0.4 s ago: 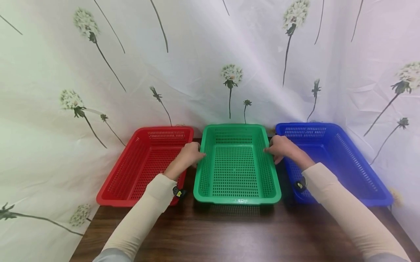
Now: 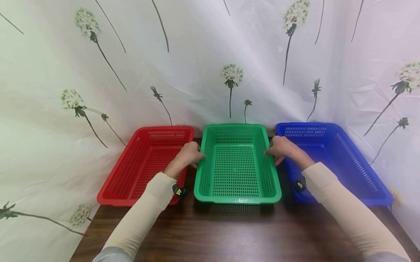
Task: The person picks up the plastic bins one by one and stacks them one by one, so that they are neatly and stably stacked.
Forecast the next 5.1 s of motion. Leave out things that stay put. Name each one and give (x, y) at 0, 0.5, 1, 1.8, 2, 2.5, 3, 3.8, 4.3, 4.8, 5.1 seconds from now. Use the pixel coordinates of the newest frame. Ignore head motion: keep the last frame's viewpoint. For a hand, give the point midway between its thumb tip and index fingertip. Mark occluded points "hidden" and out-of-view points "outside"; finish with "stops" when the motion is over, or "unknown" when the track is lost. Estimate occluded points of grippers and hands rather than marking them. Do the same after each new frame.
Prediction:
green plastic basket: (236, 164) (237, 163) (236, 157) (225, 148) (218, 146) (200, 143) (180, 139) (154, 141) (144, 147) (144, 157) (148, 161)
left hand: (194, 157) (195, 156) (193, 147) (178, 136) (172, 134) (156, 131) (134, 130) (108, 134) (100, 141) (102, 151) (106, 156)
right hand: (259, 155) (260, 154) (259, 146) (252, 137) (247, 134) (234, 130) (215, 120) (185, 130) (174, 137) (173, 148) (175, 152)

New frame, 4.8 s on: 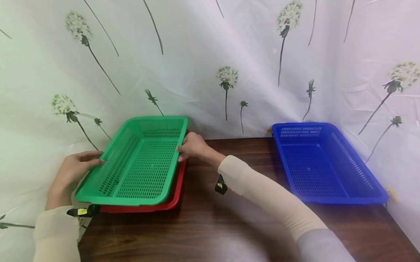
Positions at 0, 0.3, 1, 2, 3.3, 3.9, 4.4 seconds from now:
green plastic basket: (139, 161) (144, 165) (147, 169) (159, 169) (200, 168) (216, 167) (226, 166)
left hand: (96, 156) (101, 161) (103, 167) (116, 168) (157, 167) (173, 165) (182, 165)
right hand: (169, 151) (171, 156) (172, 160) (186, 155) (225, 155) (241, 154) (249, 153)

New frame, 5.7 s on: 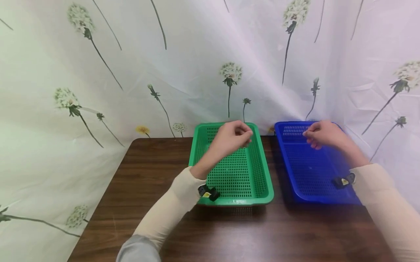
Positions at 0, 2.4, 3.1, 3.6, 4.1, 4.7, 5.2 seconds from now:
blue plastic basket: (324, 163) hidden (324, 154) (323, 147) (316, 142) (296, 136) (278, 133)

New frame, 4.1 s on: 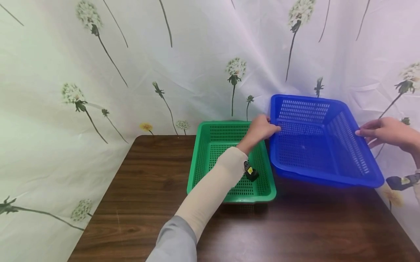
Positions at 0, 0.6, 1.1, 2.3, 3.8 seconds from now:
blue plastic basket: (320, 141) (300, 135) (281, 131) (240, 139) (230, 162)
left hand: (267, 128) (246, 120) (228, 116) (190, 127) (187, 151)
right hand: (351, 132) (333, 124) (315, 119) (271, 126) (256, 152)

